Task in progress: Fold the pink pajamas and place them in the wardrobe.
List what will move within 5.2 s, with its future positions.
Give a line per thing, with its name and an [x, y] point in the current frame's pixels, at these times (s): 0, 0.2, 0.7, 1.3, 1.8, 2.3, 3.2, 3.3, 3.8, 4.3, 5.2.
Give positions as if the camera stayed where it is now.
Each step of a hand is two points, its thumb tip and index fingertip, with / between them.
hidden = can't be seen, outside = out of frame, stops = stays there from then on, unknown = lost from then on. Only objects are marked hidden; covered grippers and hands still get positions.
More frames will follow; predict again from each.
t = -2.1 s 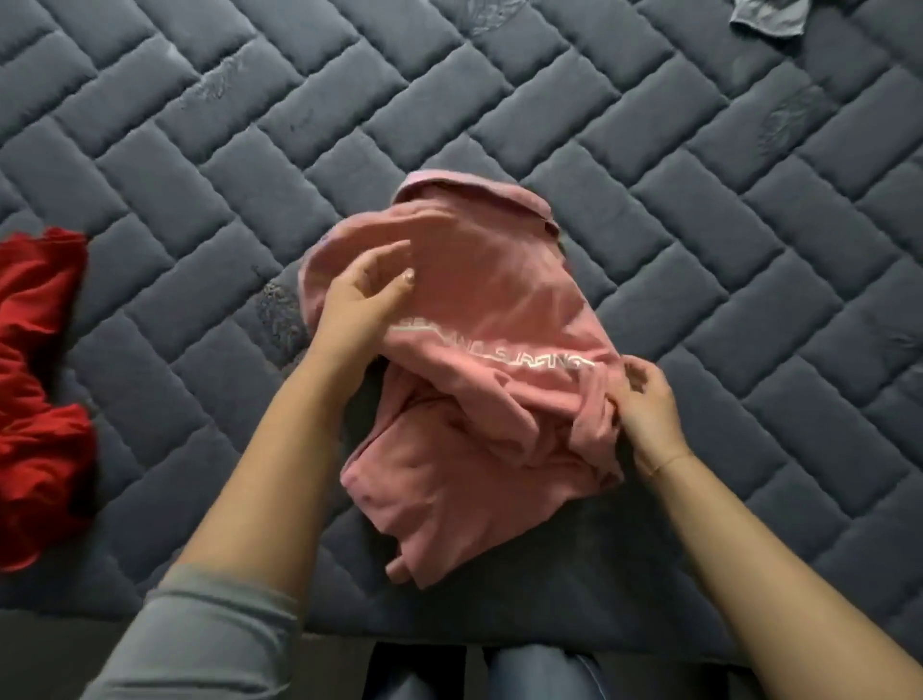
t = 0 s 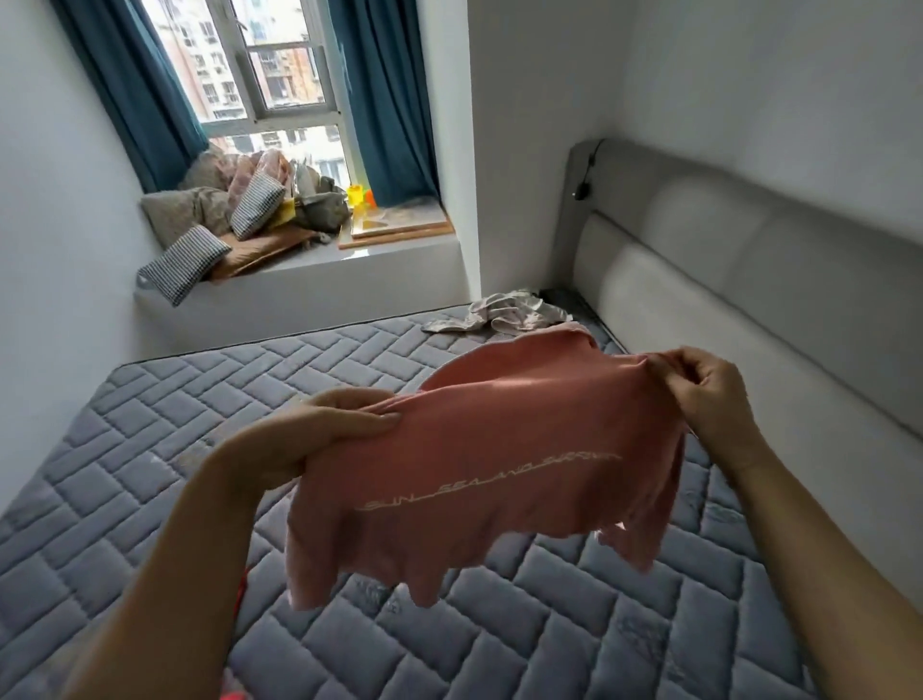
pink pajama top: [490, 455] [541, 459] [544, 442] [461, 613] [478, 575] [495, 555] [488, 551] [487, 551] [489, 560] [495, 555] [483, 571]
left hand: [406, 425]/[414, 408] [496, 417]/[509, 405] [457, 446]/[464, 424] [364, 696]/[366, 692] [439, 556]/[431, 533] [426, 483]/[430, 480] [392, 527]/[392, 537] [384, 522]/[386, 532] [431, 492]/[430, 481] [444, 481]/[434, 463] [408, 696]/outside
right hand: [650, 358]/[643, 361] [702, 348]/[698, 358] [518, 289]/[518, 292] [392, 567]/[382, 555] [528, 535]/[524, 542] [499, 461]/[499, 464] [452, 423]/[444, 423] [456, 411]/[447, 410] [515, 474]/[518, 469] [535, 451]/[531, 435] [607, 649]/[604, 661]

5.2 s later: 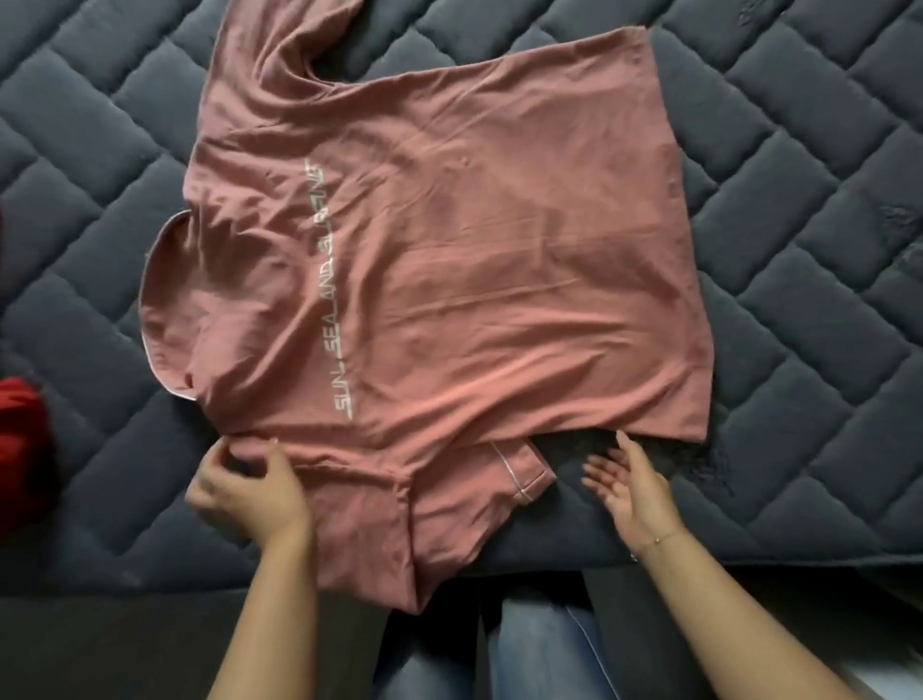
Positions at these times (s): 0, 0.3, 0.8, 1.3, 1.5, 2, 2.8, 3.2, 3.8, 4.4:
pink pajama top: [440, 274] [433, 291] [447, 306] [420, 237] [421, 222] [424, 224] [433, 338] stops
left hand: [272, 445]/[229, 447] [258, 474]/[275, 489] [297, 513]/[304, 538] [184, 312]/[235, 307] [212, 321]/[210, 310] [230, 355]/[230, 363] [214, 491]/[178, 498] [292, 387]/[249, 376] [335, 393]/[298, 363] [403, 434]/[410, 391]
right hand: [613, 433]/[603, 447] [682, 410]/[672, 400] [681, 437]/[673, 439] [712, 275]/[710, 274] [682, 266]/[668, 262] [652, 282]/[637, 289] [670, 464]/[681, 469] [630, 390]/[634, 365] [565, 376]/[570, 333] [651, 401]/[673, 354]

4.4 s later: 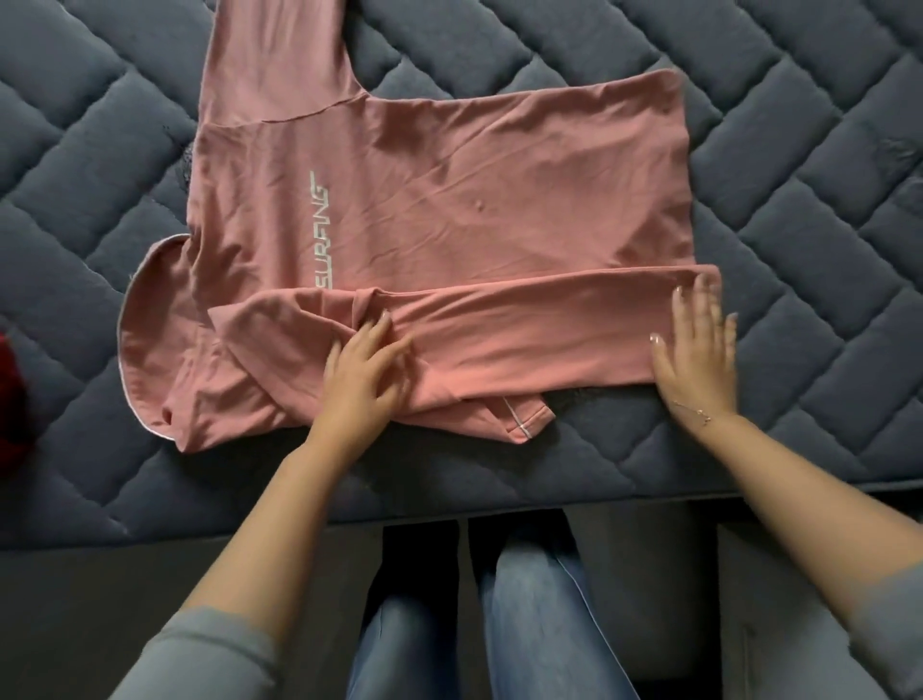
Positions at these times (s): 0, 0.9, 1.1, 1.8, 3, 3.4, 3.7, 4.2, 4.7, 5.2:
pink pajama top: [433, 267] [402, 272] [371, 267] [425, 245] [439, 261] [435, 243] [454, 248] [452, 252] [428, 303] [408, 312]
left hand: [403, 370]/[410, 327] [308, 390]/[334, 406] [285, 301]/[341, 332] [326, 308]/[332, 295] [428, 322]/[404, 276] [368, 168]/[354, 110] [426, 107]/[407, 64] [359, 170]/[355, 176] [393, 332]/[414, 315] [254, 240]/[255, 174]
right hand: [654, 335]/[678, 287] [500, 361]/[472, 356] [430, 200]/[423, 170] [591, 248]/[588, 236] [557, 319]/[558, 282] [617, 187]/[625, 136] [591, 109]/[582, 64] [724, 201]/[702, 187] [689, 300]/[673, 291] [389, 283]/[384, 263]

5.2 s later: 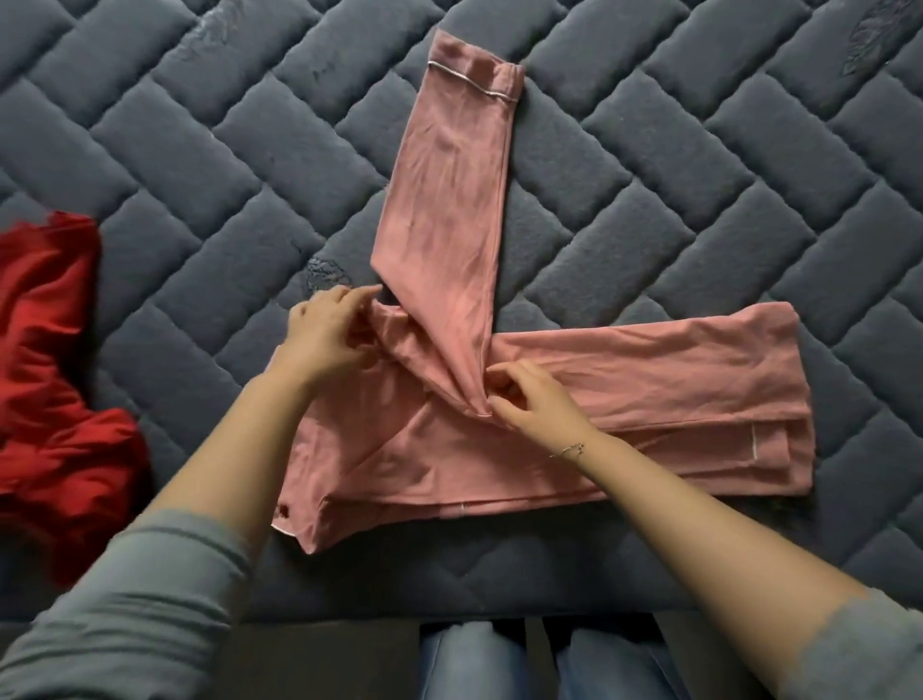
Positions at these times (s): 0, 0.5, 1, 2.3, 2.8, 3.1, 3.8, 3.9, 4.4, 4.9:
pink pajama top: [512, 426] [473, 406] [474, 410] [485, 467] [520, 427] [529, 428] [532, 423] [540, 421] [542, 427] [565, 421]
left hand: [372, 353]/[374, 290] [375, 377]/[356, 372] [315, 396]/[316, 397] [390, 570]/[366, 535] [421, 385]/[425, 367] [367, 360]/[345, 360] [498, 427]/[477, 376] [497, 421]/[473, 374] [727, 425]/[717, 392] [683, 380]/[681, 390]
right hand: [496, 399]/[489, 376] [445, 173]/[451, 185] [522, 282]/[499, 281] [677, 437]/[645, 398] [703, 403]/[718, 403] [623, 414]/[659, 368] [683, 404]/[707, 360] [704, 406]/[722, 361] [825, 358]/[754, 382] [737, 388]/[704, 395]

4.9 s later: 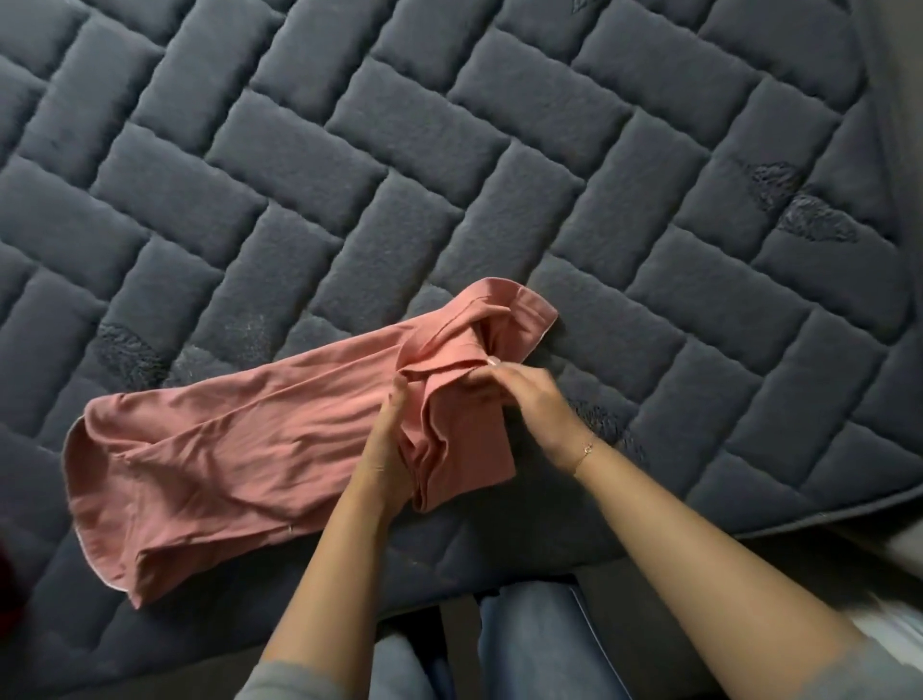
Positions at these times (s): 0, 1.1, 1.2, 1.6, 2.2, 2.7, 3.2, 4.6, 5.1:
pink pajama top: [303, 440] [271, 451] [272, 450] [202, 477] [183, 488] [184, 487] [165, 492] outside [255, 447]
left hand: [417, 372]/[452, 376] [434, 375]/[432, 369] [436, 377]/[431, 373] [280, 414]/[277, 405] [86, 465]/[52, 459] [151, 424]/[131, 403] [70, 434]/[38, 445] outside [220, 568]/[212, 561]
right hand: [494, 363]/[466, 377] [489, 364]/[443, 382] [514, 355]/[472, 363] [411, 406]/[409, 348] [244, 472]/[248, 416] [227, 490]/[229, 428] [229, 487]/[233, 427] [6, 643]/[25, 570] [346, 517]/[370, 489]

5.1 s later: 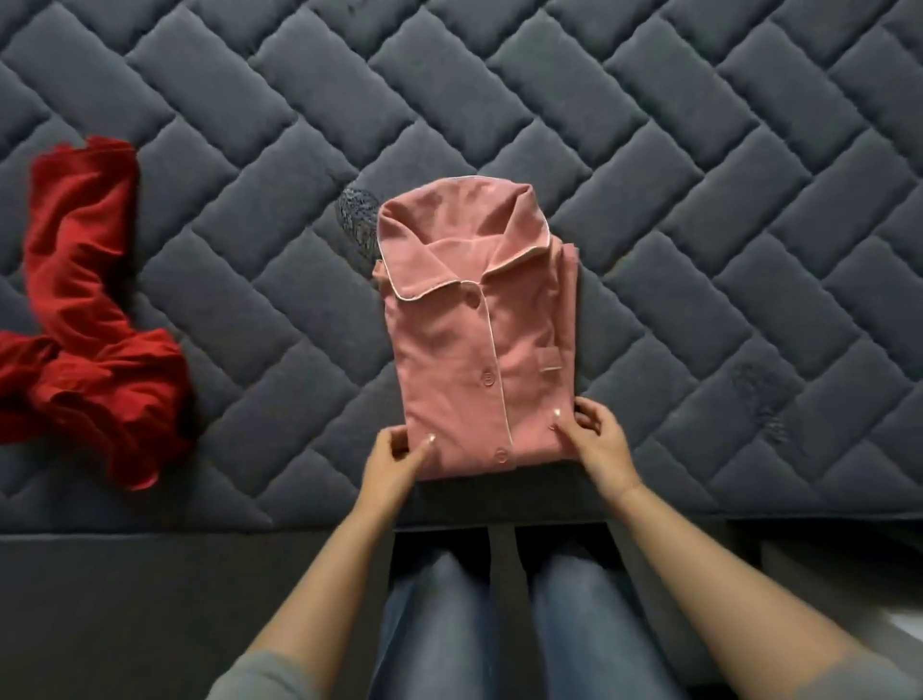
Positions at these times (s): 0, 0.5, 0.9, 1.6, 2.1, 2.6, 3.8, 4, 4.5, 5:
pink pajama top: [479, 335] [485, 344] [489, 337] [495, 334] [497, 338] [495, 344] outside hidden hidden hidden
left hand: [432, 436]/[420, 429] [428, 460]/[422, 463] [424, 268]/[420, 279] [424, 264]/[389, 239] [440, 231]/[443, 211] [425, 208]/[422, 215] unknown
right hand: [555, 415]/[569, 399] [559, 453]/[581, 470] [547, 267]/[542, 271] [588, 255]/[600, 227] [546, 230]/[546, 220] [554, 208]/[555, 226] outside unknown

